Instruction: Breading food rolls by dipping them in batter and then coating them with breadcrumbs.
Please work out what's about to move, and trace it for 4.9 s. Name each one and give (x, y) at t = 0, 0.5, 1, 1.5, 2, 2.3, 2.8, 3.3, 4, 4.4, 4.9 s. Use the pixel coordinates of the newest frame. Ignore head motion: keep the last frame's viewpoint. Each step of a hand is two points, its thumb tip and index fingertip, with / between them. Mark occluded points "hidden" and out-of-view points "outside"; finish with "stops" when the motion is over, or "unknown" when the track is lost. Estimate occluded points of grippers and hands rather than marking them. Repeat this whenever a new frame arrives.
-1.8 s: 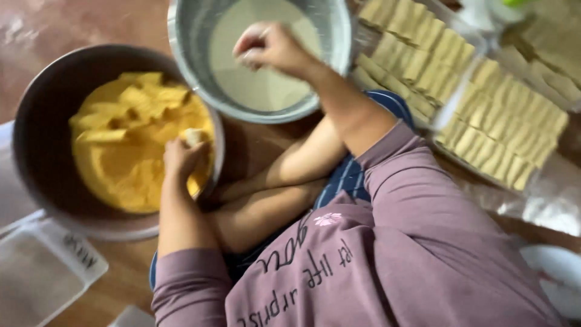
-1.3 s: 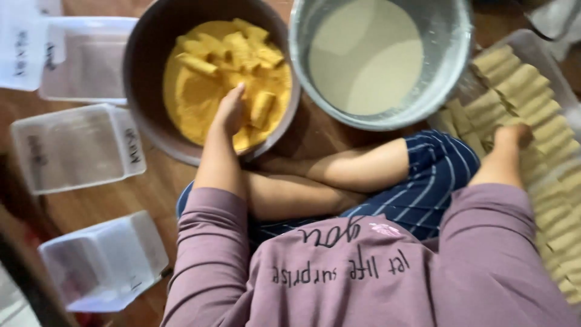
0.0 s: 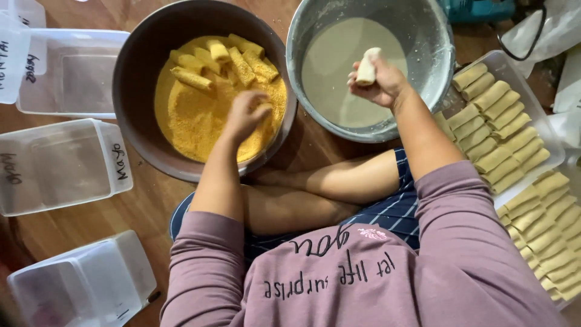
food roll: (368, 68) (289, 102) (269, 118) (261, 119) (270, 121) (246, 114) (194, 89) (190, 105) stops
food roll: hidden hidden hidden hidden (511, 100) (380, 65) (365, 73) (353, 67) (254, 112) (260, 117) (262, 113)
left hand: (267, 107)/(264, 96) (256, 125)/(247, 129) (277, 128)/(271, 118) (236, 95)/(242, 104) (262, 138)/(267, 122) (252, 125)/(251, 119) (223, 89)/(203, 82) (265, 133)/(247, 126) (264, 118)/(257, 118) (237, 97)/(246, 103) (263, 127)/(261, 113)
right hand: (371, 58)/(361, 65) (296, 107)/(288, 91) (426, 68)/(428, 60) (516, 152)/(510, 154) (514, 100)/(524, 95) (381, 76)/(384, 67) (359, 63)/(358, 63) (345, 69)/(349, 48) (439, 71)/(438, 65) (522, 161)/(527, 163) (509, 132)/(509, 131)

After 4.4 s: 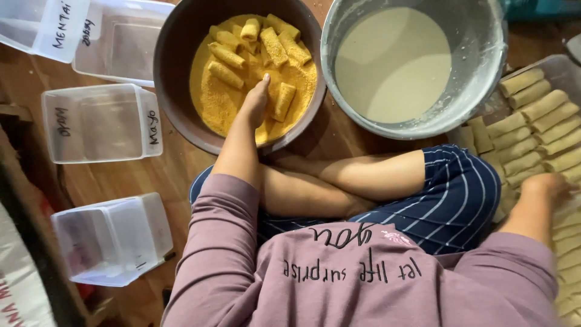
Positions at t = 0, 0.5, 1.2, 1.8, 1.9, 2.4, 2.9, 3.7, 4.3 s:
food roll: (283, 101) (286, 96) (250, 59) (248, 78) stops
food roll: hidden (536, 150) (400, 76) (420, 63) (419, 74) (294, 106) (284, 99) (289, 85) (285, 95)
left hand: (263, 78)/(271, 85) (285, 111)/(285, 97) (251, 64)/(236, 62) (288, 121)/(274, 107) (285, 119)/(268, 106) (277, 87)/(277, 99) (270, 89)/(253, 95) (286, 91)/(272, 93) (287, 107)/(279, 94)
right hand: (560, 177)/(566, 180) (551, 144)/(550, 143) (400, 76)/(403, 70) (411, 61)/(420, 46) (414, 70)/(420, 58) (304, 91)/(300, 87) (401, 73)/(402, 66) (390, 82)/(387, 77) (387, 85)/(384, 81)

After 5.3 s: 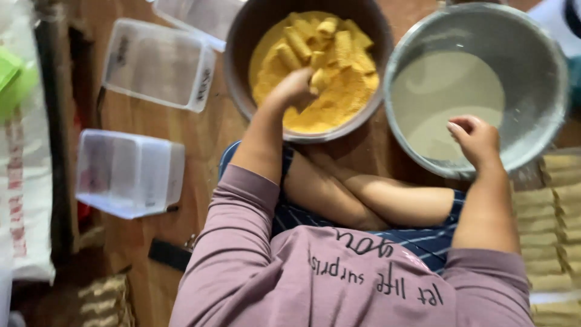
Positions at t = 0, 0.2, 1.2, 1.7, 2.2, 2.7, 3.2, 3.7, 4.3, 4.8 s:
food roll: (289, 57) (289, 57) (289, 57) (290, 63) (289, 62) (208, 40) (220, 77) hidden hidden (219, 93)
food roll: (318, 80) (210, 38) (220, 118) stops
food roll: (298, 43) (298, 43) (298, 43) (298, 43) (298, 43) (298, 43) (298, 43) (298, 43) (299, 65) (199, 77)
left hand: (312, 96)/(312, 90) (217, 46)/(215, 27) (214, 100)/(201, 85) (288, 70)/(286, 55) (292, 64)/(288, 50) (213, 50)/(199, 27) (224, 85)/(212, 69) (207, 63)/(205, 56) (295, 64)/(298, 50) (207, 91)/(203, 70)

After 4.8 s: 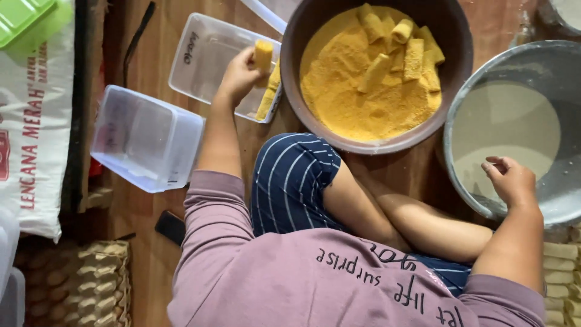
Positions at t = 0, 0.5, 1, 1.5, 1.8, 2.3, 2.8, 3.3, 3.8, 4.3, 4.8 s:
food roll: (374, 73) (374, 73) (382, 80) (370, 93) (369, 87) (247, 82) hidden hidden hidden (249, 99) (249, 99)
food roll: (262, 62) (259, 105) stops
food roll: (371, 23) (371, 23) (371, 23) (371, 23) (371, 23) (371, 23) (371, 23) (369, 39) (378, 38) (310, 39) (233, 94)
left hand: (266, 77)/(267, 55) (266, 89)/(264, 75) (372, 92)/(377, 83) (376, 78)/(380, 77) (369, 98)/(375, 78) (253, 88)/(244, 73) (276, 49)/(267, 34) (363, 35)/(362, 28) (370, 50)/(379, 31) (296, 60)/(305, 40) (231, 100)/(228, 95)

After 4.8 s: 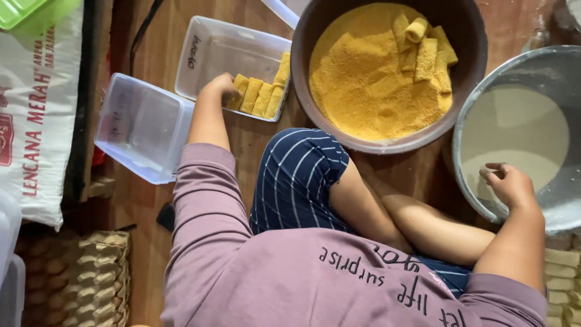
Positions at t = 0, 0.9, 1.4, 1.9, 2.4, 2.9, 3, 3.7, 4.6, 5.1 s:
food roll: (416, 30) (398, 43) (405, 67) (254, 49) (223, 90) (230, 94) stops
food roll: (401, 32) (401, 32) (401, 32) (401, 32) (401, 32) (401, 32) (401, 32) (386, 12) (213, 83) (218, 92)
left hand: (235, 98)/(232, 92) (395, 57)/(383, 43) (389, 77)/(401, 64) (257, 54)/(255, 38) (228, 93)/(218, 90) (369, 12)/(374, 9) (398, 17)/(397, 20) (374, 35)/(384, 10) (205, 89)/(205, 87) (343, 14)/(348, 12)
right hand: (485, 175)/(490, 171) (505, 174)/(504, 169) (502, 173)/(501, 169) (487, 172)/(490, 171) (485, 175)/(488, 170) (496, 170)/(501, 166) (497, 172)/(499, 167) (493, 173)/(492, 169) (486, 173)/(487, 169) (495, 172)/(498, 168)

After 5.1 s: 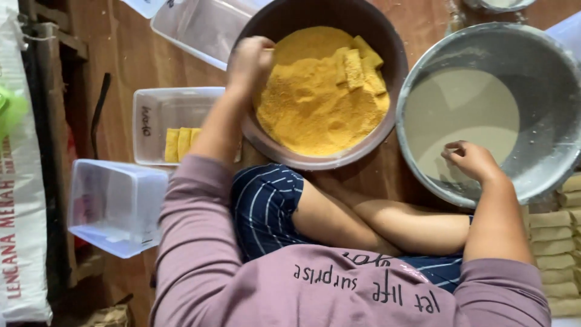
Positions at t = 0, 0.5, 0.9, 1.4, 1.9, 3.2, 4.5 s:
food roll: (340, 66) (342, 67) (341, 69) (315, 60) (157, 104) (157, 143) (157, 143)
food roll: (353, 68) (353, 68) (353, 68) (353, 68) (353, 68) (353, 77) (218, 102)
left hand: (263, 52)/(268, 48) (347, 48)/(343, 59) (339, 59)/(343, 53) (311, 71)/(317, 50) (166, 104)/(154, 89) (351, 75)/(341, 64) (218, 106)/(215, 98)

